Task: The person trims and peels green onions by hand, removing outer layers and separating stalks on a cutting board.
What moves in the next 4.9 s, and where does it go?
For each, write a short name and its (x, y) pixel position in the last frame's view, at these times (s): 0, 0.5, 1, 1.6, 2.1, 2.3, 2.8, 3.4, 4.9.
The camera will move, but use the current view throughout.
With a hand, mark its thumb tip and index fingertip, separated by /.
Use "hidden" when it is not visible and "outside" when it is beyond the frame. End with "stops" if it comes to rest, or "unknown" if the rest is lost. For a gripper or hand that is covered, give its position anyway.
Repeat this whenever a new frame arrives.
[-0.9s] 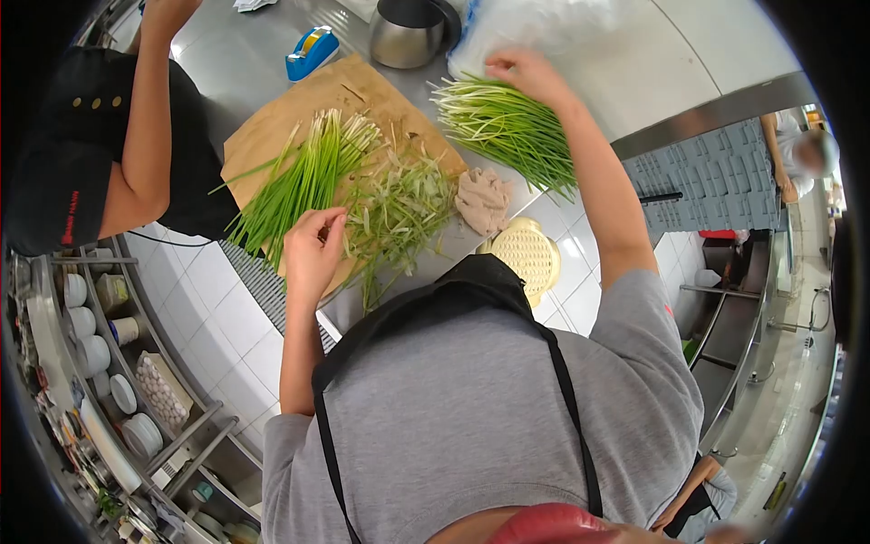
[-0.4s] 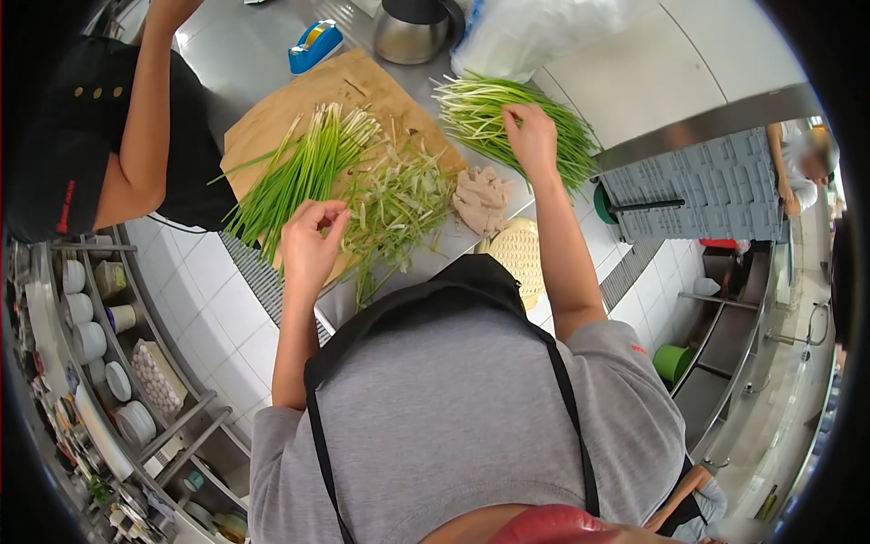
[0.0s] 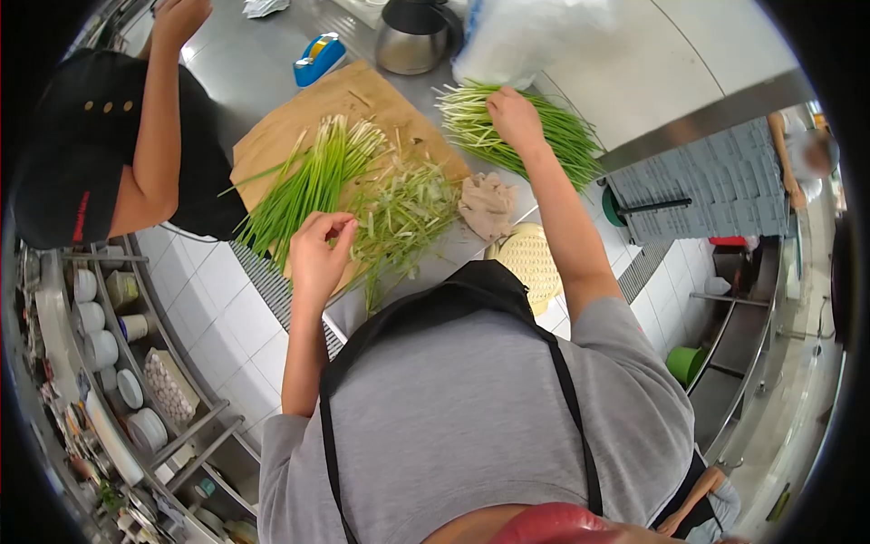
single green onion stalk: hidden hidden hidden (367, 168) (379, 183) (381, 181) (387, 173) (396, 176) (375, 192)
left hand: (351, 224)/(348, 219) (281, 173)/(277, 173) (282, 156)/(276, 156) (357, 180)/(354, 179) (382, 193)/(374, 188) (380, 192)/(374, 188) (387, 186)/(379, 173) (359, 191)/(357, 185) (329, 186)/(361, 210)
right hand: (491, 104)/(493, 106) (463, 129)/(468, 125) (416, 172)/(418, 167) (399, 166)/(396, 158) (397, 180)/(393, 176) (401, 168)/(396, 168) (411, 162)/(407, 157) (458, 120)/(448, 120) (426, 167)/(418, 159)

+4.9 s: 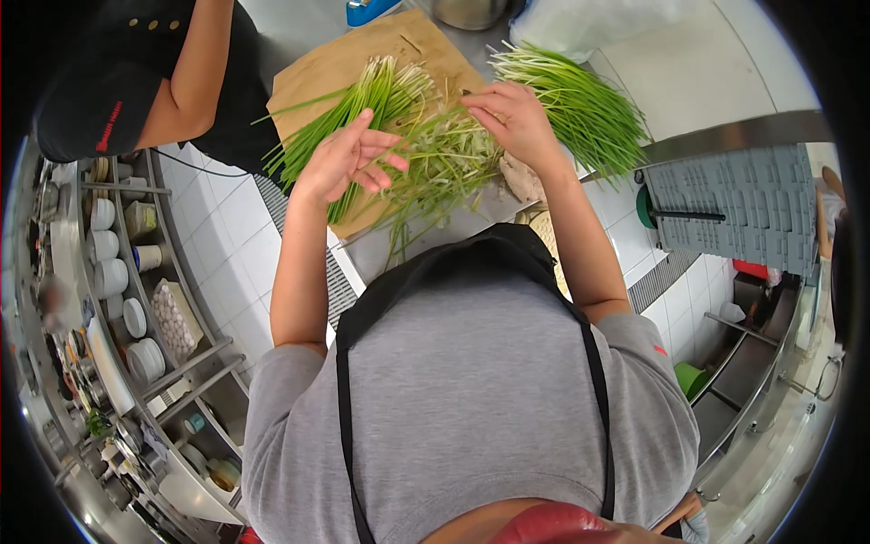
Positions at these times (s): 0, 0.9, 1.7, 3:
single green onion stalk: (419, 128) (425, 145) (407, 128) (434, 125)
left hand: (372, 113)/(401, 145) (420, 156)/(414, 147) (390, 147)/(390, 148) (428, 134)/(432, 136)
right hand: (476, 112)/(468, 102) (463, 137)/(462, 130) (507, 95)/(509, 88) (479, 69)/(473, 67)

